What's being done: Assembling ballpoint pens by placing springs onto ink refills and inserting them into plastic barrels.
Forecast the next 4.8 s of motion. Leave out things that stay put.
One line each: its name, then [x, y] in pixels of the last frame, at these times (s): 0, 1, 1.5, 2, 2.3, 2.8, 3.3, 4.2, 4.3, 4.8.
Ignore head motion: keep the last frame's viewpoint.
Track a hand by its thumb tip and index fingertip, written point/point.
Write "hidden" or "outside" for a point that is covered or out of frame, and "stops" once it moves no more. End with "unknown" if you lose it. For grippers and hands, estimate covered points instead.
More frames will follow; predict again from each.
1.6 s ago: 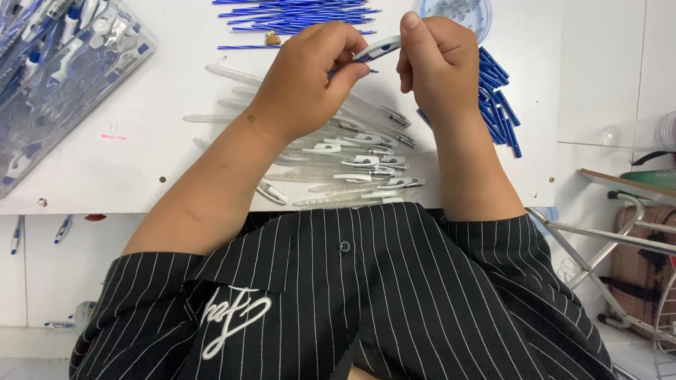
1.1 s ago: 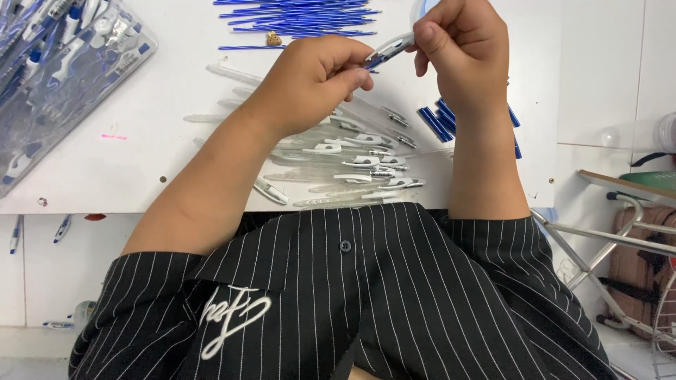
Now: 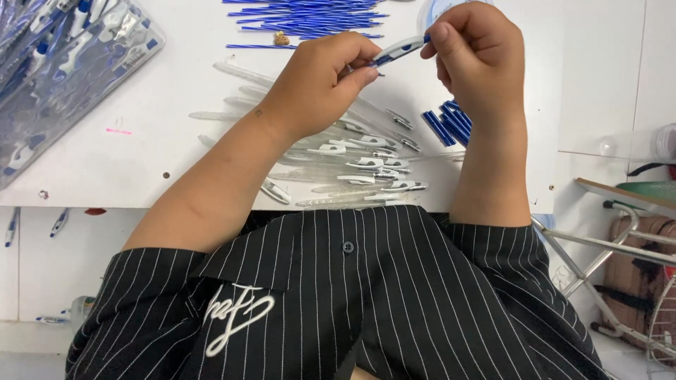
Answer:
clear pen barrel with white clip: [372, 107] [372, 107] [372, 107] [372, 107] [381, 109] [381, 72] [370, 44] [358, 26] [361, 28] [372, 32]
thin blue ink refill: [347, 67] [347, 67] [347, 67] [347, 67] [347, 67] [347, 67] [347, 67] [347, 67] [349, 68] outside
left hand: [374, 73]/[381, 70] [371, 76]/[372, 75] outside [282, 29]/[293, 17] [329, 98]/[350, 107] [360, 73]/[370, 69] [348, 52]/[357, 48] [344, 39]/[352, 29] [344, 40]/[353, 31] [355, 49]/[360, 44]
right hand: [436, 26]/[436, 37] [433, 25]/[431, 58] outside [505, 1]/[500, 22] [509, 14]/[501, 18] [467, 25]/[466, 26] [450, 36]/[446, 27] [361, 66]/[361, 48] [357, 71]/[353, 69] [465, 6]/[464, 10]

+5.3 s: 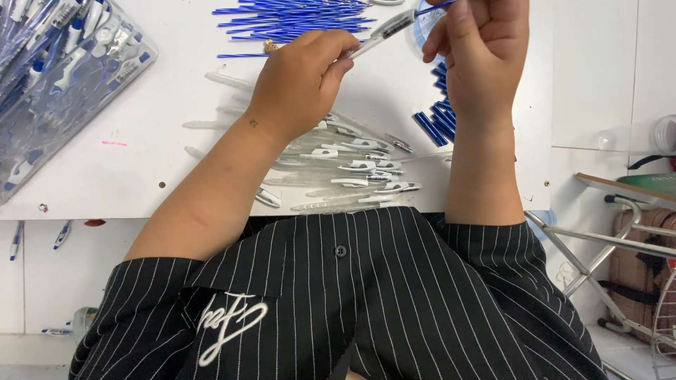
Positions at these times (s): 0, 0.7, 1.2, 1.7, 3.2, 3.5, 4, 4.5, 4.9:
thin blue ink refill: [439, 6] [362, 47] [358, 51] [360, 51] hidden hidden hidden hidden hidden
blue plastic pen plunger: hidden hidden hidden [460, 34] [408, 44] [407, 50] hidden hidden hidden
left hand: [345, 60]/[354, 52] [343, 61]/[351, 51] [345, 65]/[352, 53] [347, 65]/[357, 53] [347, 65]/[351, 58] [350, 69]/[353, 62] [140, 2]/outside outside [256, 79]/[275, 78]
right hand: outside [423, 115]/[424, 114] [397, 103]/[415, 113] [476, 16]/[469, 18] [437, 28]/[439, 40] [442, 17]/[440, 65] outside/[472, 22] [483, 7]/[485, 42] [475, 8]/[477, 17]

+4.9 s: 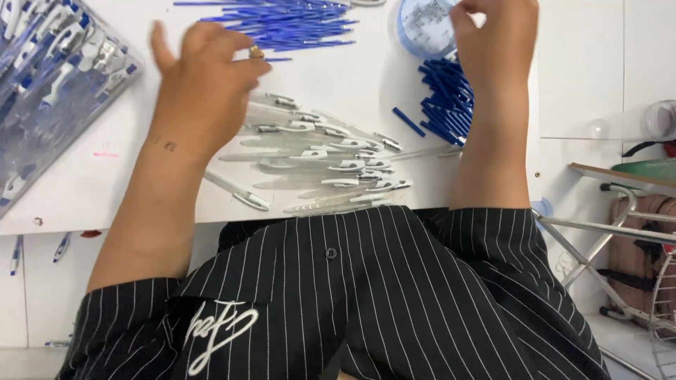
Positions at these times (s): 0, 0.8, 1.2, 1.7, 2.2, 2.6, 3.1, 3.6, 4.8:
clear pen barrel with white clip: [256, 97] [282, 100] [320, 53] [337, 69] [276, 17] [282, 21] [294, 37] [321, 59] [333, 70]
thin blue ink refill: hidden hidden hidden hidden hidden [316, 56] [337, 43] [373, 20] hidden
blue plastic pen plunger: [409, 121] [409, 121] [409, 121] [409, 121] [409, 121] [409, 121] [409, 121] [409, 121] [393, 50]
small metal spring: hidden hidden [380, 44] [364, 65] hidden hidden hidden hidden hidden
left hand: [245, 84]/[263, 82] [277, 100]/[271, 102] [319, 61]/[330, 44] [331, 73]/[348, 61] [281, 24]/[281, 30] [278, 32]/[275, 39] [294, 45]/[300, 43] [323, 68]/[327, 62] [332, 77]/[348, 60]
right hand: [458, 5]/[460, 13] [455, 35]/[444, 34] [400, 49]/[388, 41] [373, 66]/[365, 65] [330, 37]/[329, 42] [341, 54]/[346, 58] [371, 36]/[369, 41] [368, 21]/[360, 24] [425, 36]/[432, 27]

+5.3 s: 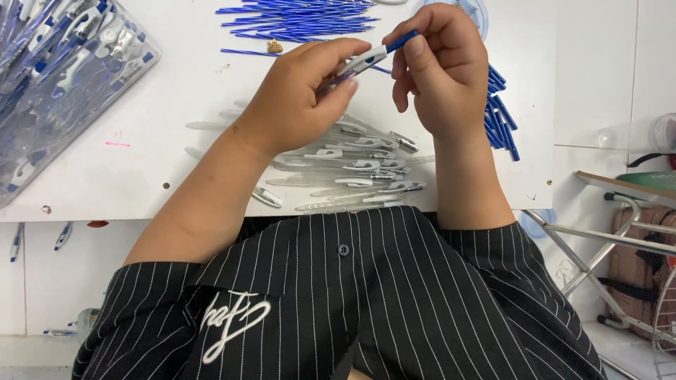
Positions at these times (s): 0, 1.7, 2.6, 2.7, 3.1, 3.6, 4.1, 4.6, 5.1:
clear pen barrel with white clip: hidden [286, 107] [376, 67] [376, 61] [387, 60] [391, 62] [373, 28] [381, 46] [390, 53]
thin blue ink refill: [380, 70] [380, 70] [380, 70] [380, 70] [380, 70] [380, 70] [380, 70] [415, 42] outside
small metal spring: hidden hidden hidden hidden [475, 13] [436, 28] hidden hidden hidden
left hand: [352, 79]/[369, 47] [167, 14]/outside [357, 71]/[371, 65] [358, 67]/[370, 60] [370, 70]/[381, 67] [374, 72]/[384, 73] [355, 47]/[366, 41] [367, 59]/[374, 59] [372, 68]/[381, 63]
right hand: [411, 36]/[409, 33] [498, 28]/[492, 18] [471, 31]/[476, 44] [477, 33]/[473, 46] outside/[496, 4] [445, 26]/[446, 19] [376, 64]/[380, 59] [460, 12]/[451, 4] outside

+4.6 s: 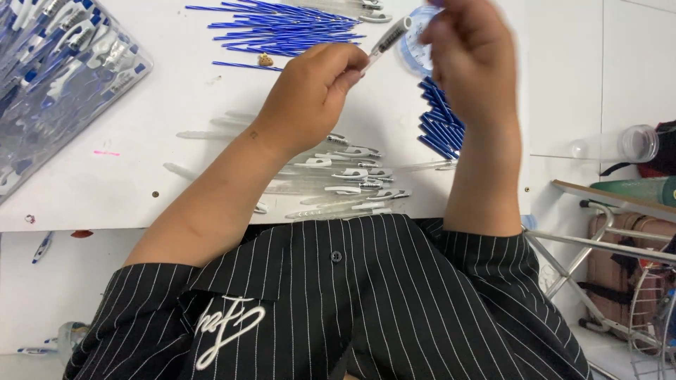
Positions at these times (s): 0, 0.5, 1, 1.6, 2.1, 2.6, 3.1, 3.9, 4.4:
clear pen barrel with white clip: [370, 60] [378, 67] [377, 74] [379, 79] stops
thin blue ink refill: [405, 56] [449, 17] [449, 32] [379, 79] [380, 81] hidden hidden hidden hidden
blue plastic pen plunger: hidden hidden hidden hidden [430, 86] [464, 40] [450, 44] [432, 58] [433, 61]
left hand: [357, 72]/[364, 72] [362, 80]/[370, 76] [361, 83]/[370, 83] [363, 91]/[372, 86] stops
right hand: [442, 30]/[434, 23] [459, 14]/outside [455, 53]/[457, 33] [451, 77]/[458, 69] [433, 97]/[435, 103] [482, 35]/[490, 28] [460, 45]/[458, 36] [447, 52]/[439, 40] [451, 59]/[442, 55]

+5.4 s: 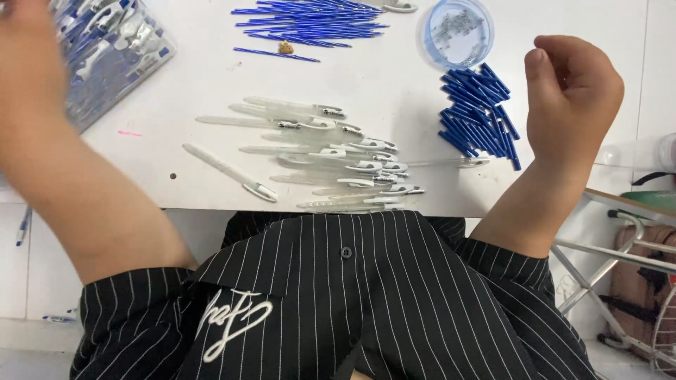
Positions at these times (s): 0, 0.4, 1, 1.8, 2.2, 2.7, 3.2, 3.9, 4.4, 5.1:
clear pen barrel with white clip: [295, 107] [295, 107] [326, 100] [364, 63] [364, 69] [364, 72] [359, 53] [351, 20] [369, 54] [374, 56]
thin blue ink refill: [277, 54] [277, 54] [277, 54] [277, 54] [277, 54] [277, 54] [277, 54] [362, 33] [427, 17] hidden
right hand: [539, 55]/[536, 45] [495, 53]/[494, 45] [469, 36]/[470, 36] [467, 37]/[466, 41] [454, 53]/[452, 57] [416, 63]/[419, 64] [333, 61]/[335, 58] [413, 18]/[403, 31] [420, 21]/[415, 17] [464, 81]/[459, 73]

